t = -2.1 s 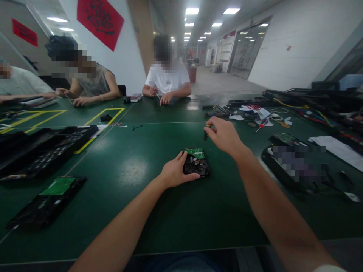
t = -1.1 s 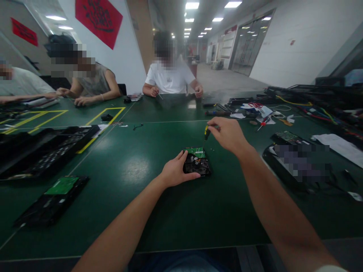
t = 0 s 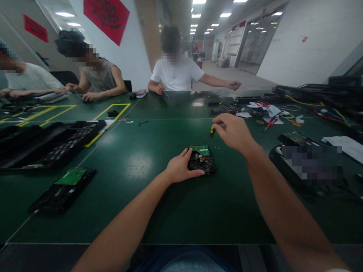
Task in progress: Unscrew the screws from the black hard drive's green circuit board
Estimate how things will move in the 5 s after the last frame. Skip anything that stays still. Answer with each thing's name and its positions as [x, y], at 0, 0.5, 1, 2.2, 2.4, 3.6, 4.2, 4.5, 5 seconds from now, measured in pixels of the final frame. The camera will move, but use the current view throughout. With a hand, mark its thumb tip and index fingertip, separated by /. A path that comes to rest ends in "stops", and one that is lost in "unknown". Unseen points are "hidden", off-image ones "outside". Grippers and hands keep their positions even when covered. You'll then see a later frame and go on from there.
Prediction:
black hard drive with green circuit board: [201, 159] [201, 160] [201, 160] [201, 160] [201, 160] [201, 160] [201, 160] [201, 160] [206, 167]
left hand: [204, 173]/[192, 148] [204, 173]/[192, 148] [204, 173]/[192, 148] [204, 172]/[191, 148] [204, 172]/[191, 147] [202, 162]/[193, 149] [189, 155]/[192, 150] [189, 157]/[193, 151] [190, 158]/[189, 159]
right hand: [215, 125]/[213, 125] [215, 124]/[214, 123] [214, 125]/[213, 124] [212, 118]/[209, 125] [218, 115]/[210, 125] [217, 118]/[215, 129] [218, 117]/[215, 129] [218, 117]/[214, 129] [212, 119]/[209, 131]

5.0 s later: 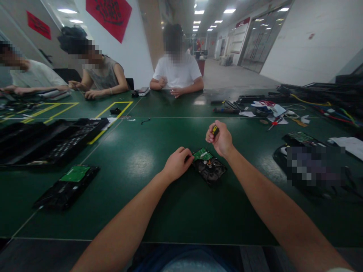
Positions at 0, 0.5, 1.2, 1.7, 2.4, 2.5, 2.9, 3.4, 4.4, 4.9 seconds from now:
left hand: [192, 156]/[191, 157] [192, 156]/[194, 153] [195, 159]/[198, 154] [198, 167]/[199, 155] [202, 164]/[201, 154] stops

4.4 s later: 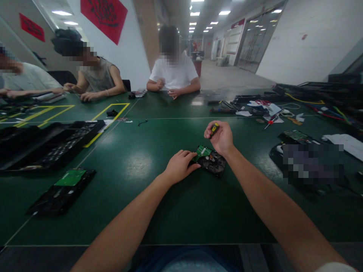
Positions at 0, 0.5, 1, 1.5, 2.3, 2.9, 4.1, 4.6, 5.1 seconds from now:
right hand: [218, 119]/[212, 127] [214, 120]/[212, 125] [214, 120]/[211, 126] [214, 119]/[208, 124] [216, 117]/[209, 125] [220, 114]/[207, 125] [214, 119]/[207, 125] [211, 122]/[209, 126] [210, 121]/[208, 126]

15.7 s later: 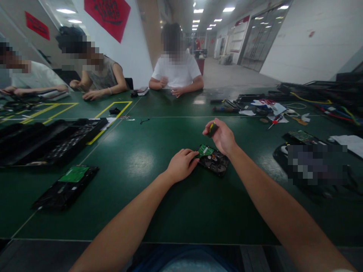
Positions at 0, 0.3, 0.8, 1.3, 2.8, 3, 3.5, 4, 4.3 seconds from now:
black hard drive with green circuit board: [213, 159] [213, 160] [213, 160] [213, 160] [211, 151] stops
black and yellow screwdriver: [212, 131] [211, 132] [209, 132] [212, 131] [211, 121] stops
left hand: [199, 159]/[201, 153] [199, 159]/[201, 153] [199, 159]/[201, 153] [205, 166]/[200, 153] [204, 155]/[203, 145] [201, 146]/[203, 145] stops
right hand: [217, 116]/[209, 126] [214, 117]/[207, 127] [211, 119]/[210, 124] [216, 117]/[212, 123] [212, 110]/[210, 117] [209, 111]/[207, 117] [210, 111]/[205, 117] [210, 113]/[206, 113] [208, 114]/[210, 114]

